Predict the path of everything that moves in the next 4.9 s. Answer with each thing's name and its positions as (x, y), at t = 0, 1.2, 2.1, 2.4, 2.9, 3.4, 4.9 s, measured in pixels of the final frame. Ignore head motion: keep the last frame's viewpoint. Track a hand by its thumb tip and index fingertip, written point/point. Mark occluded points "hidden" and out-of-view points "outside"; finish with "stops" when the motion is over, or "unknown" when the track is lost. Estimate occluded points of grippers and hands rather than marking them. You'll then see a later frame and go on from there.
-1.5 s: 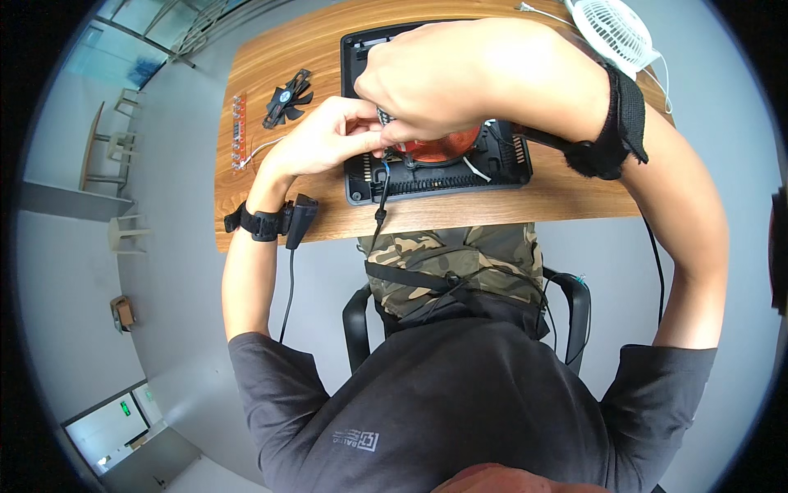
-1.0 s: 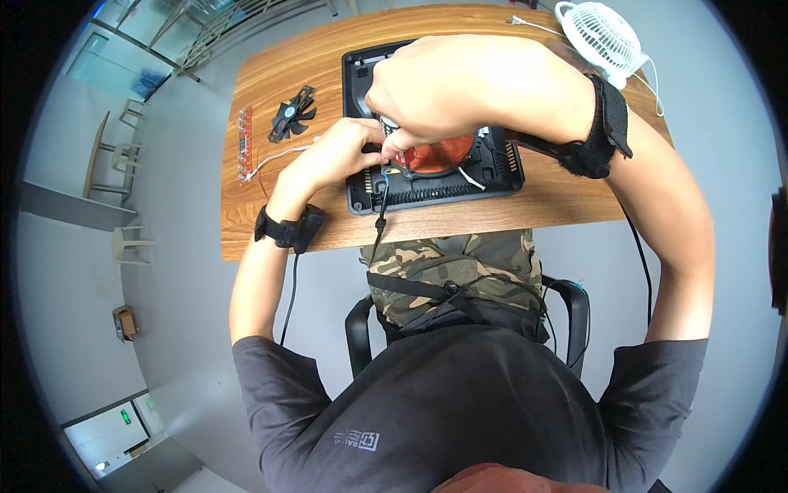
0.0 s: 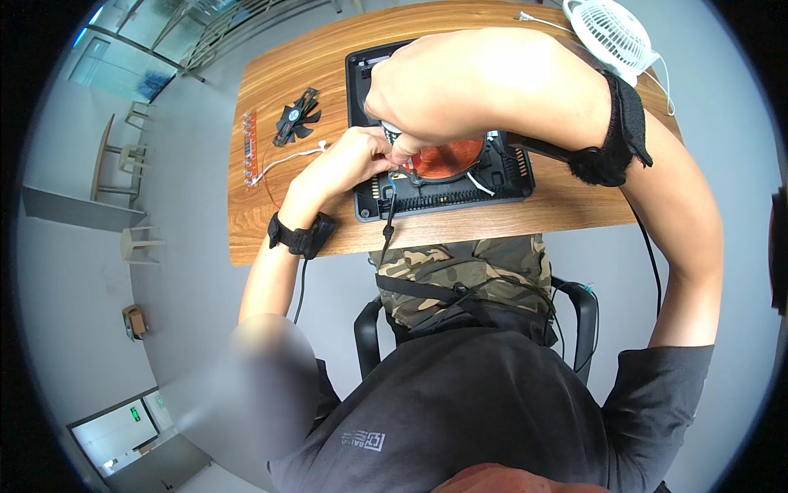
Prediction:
screwdriver with stars-and-stripes handle: (399, 147) (374, 121) (594, 129) (585, 135) (570, 151) stops
small black cooling fan: (294, 116) (294, 116) (294, 116) (294, 116) (294, 116) (294, 116) (292, 66)
left hand: (398, 163)/(395, 156) (398, 165)/(396, 158) (390, 137)/(382, 130) (386, 140)/(384, 125) (372, 148)/(366, 142) (364, 165)/(365, 159) (284, 91)/(277, 84)
right hand: (402, 148)/(427, 117) (372, 97)/(494, 67) (600, 141)/(627, 145) (593, 149)/(616, 152) (576, 175)/(592, 167) (573, 176)/(593, 174) (530, 84)/(541, 67)

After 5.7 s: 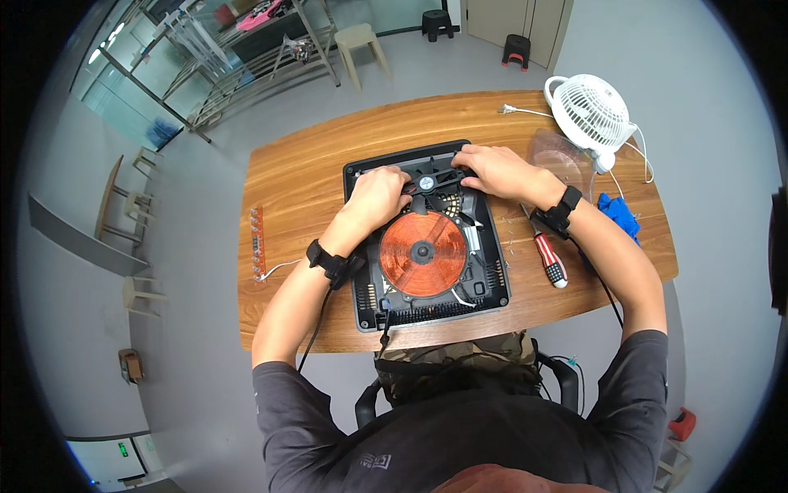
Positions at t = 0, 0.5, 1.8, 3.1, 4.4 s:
left hand: (406, 200)/(404, 182) (405, 201)/(404, 182) (391, 209)/(401, 191) (380, 206)/(385, 194) (380, 214)/(391, 195)
right hand: (466, 183)/(458, 165) (463, 184)/(460, 168) (472, 196)/(467, 185) stops

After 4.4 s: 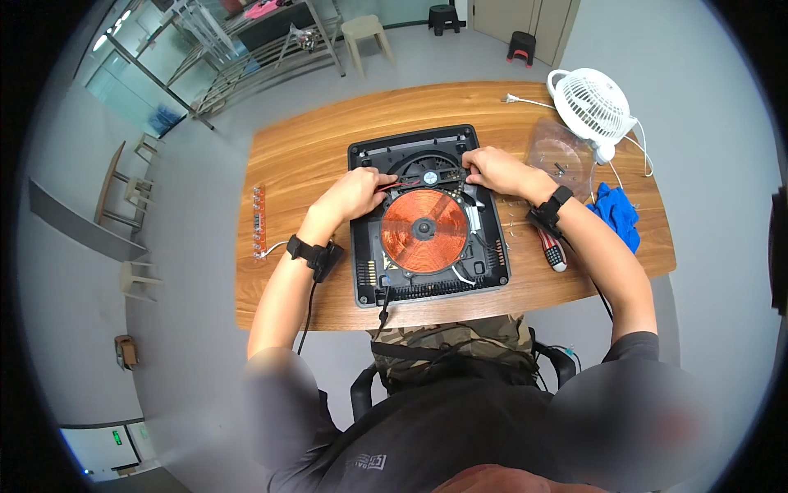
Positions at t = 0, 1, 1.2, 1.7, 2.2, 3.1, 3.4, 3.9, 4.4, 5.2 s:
left hand: (383, 195)/(393, 177) (359, 232)/(366, 223) (364, 237)/(369, 229) (365, 240)/(372, 230) (364, 282)/(369, 279) (371, 250)/(373, 245) (374, 249)/(376, 246) (379, 243)/(380, 243) stops
right hand: (468, 180)/(469, 169) (459, 173)/(449, 162) (423, 190)/(400, 181) (417, 201)/(397, 192) stops

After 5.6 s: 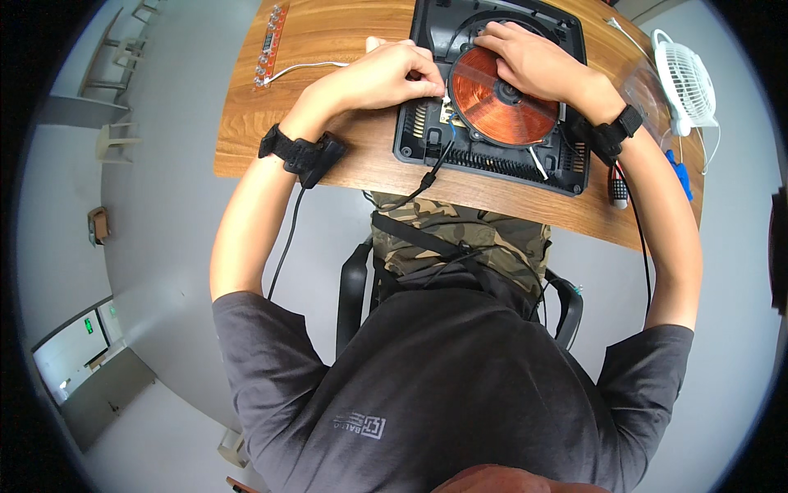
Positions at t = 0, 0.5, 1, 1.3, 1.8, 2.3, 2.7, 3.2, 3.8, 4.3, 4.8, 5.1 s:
left hand: (434, 93)/(431, 90) (427, 91)/(423, 89) (437, 91)/(429, 89) (434, 92)/(427, 89) (434, 95)/(427, 92) (434, 96)/(428, 93) (435, 96)/(429, 90) (436, 98)/(429, 95) (435, 98)/(426, 95) (437, 99)/(429, 95) (424, 91)/(427, 86) (416, 92)/(417, 88)

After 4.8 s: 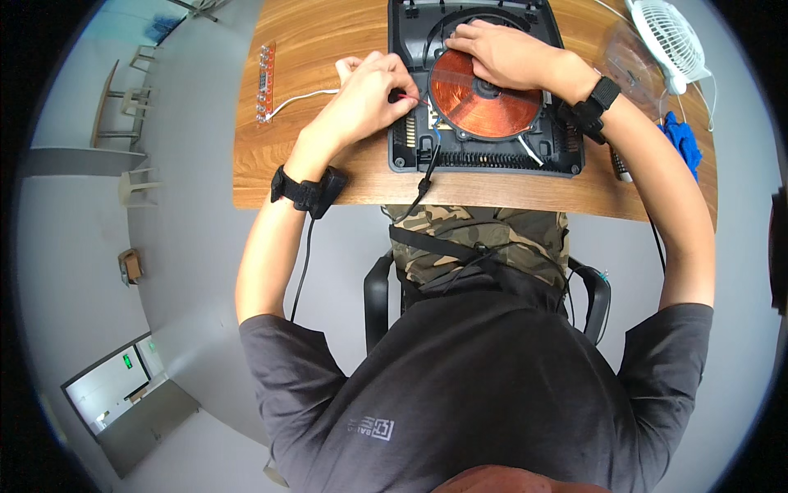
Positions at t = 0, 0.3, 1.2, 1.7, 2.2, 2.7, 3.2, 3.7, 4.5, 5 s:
screwdriver with stars-and-stripes handle: (621, 166) (621, 166) (621, 166) (621, 166) (621, 166) (621, 166) (621, 166) (617, 135) stops
left hand: (410, 102)/(412, 97) (403, 105)/(403, 101) (405, 114)/(403, 106) (403, 118)/(408, 114) (400, 115)/(399, 109) (480, 68)/(473, 63) (508, 60)/(508, 55) (516, 48)/(511, 46) (581, 97)/(583, 92) (584, 95)/(582, 93)
right hand: (477, 60)/(450, 43) (477, 65)/(452, 43) (489, 65)/(463, 43) (477, 60)/(453, 42) (506, 57)/(480, 36) (631, 110)/(630, 109) (601, 123)/(604, 105) (601, 133)/(613, 126) (600, 133)/(605, 130) (600, 133)/(605, 130)

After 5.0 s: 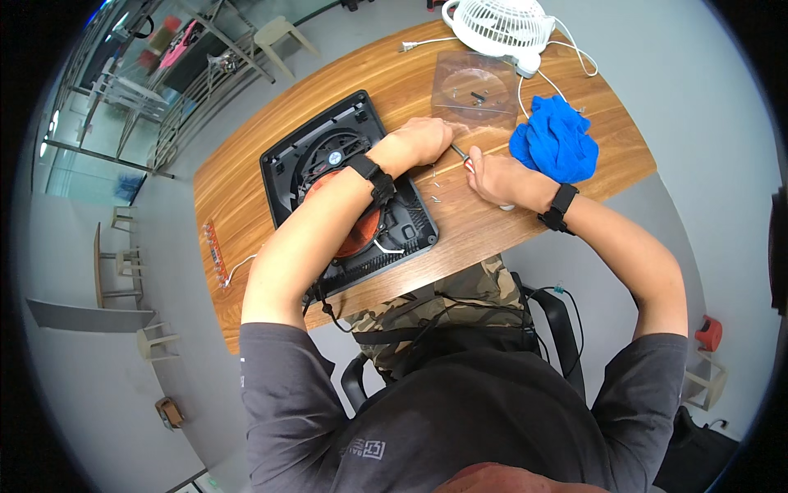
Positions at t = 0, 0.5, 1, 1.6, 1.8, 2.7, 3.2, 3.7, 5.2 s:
screwdriver with stars-and-stripes handle: (473, 166) (474, 164) (373, 108) (342, 91) (347, 89) (339, 93) (309, 95) (299, 109) (311, 111)
small metal screw: hidden hidden (337, 118) (346, 115) (353, 116) hidden hidden hidden hidden
left hand: (441, 147)/(441, 145) (378, 120)/(376, 119) (337, 134)/(331, 131) (347, 124)/(337, 125) (355, 124)/(344, 123) (366, 129)/(356, 127) (369, 133)/(367, 129) (366, 136)/(363, 132) (360, 123)/(349, 106)
right hand: (472, 171)/(480, 163) (474, 164)/(481, 144) (409, 108)/(413, 87) (388, 97)/(398, 71) (394, 96)/(404, 71) (399, 88)/(389, 71) (358, 90)/(354, 67) (346, 99)/(344, 76) (331, 108)/(345, 81)

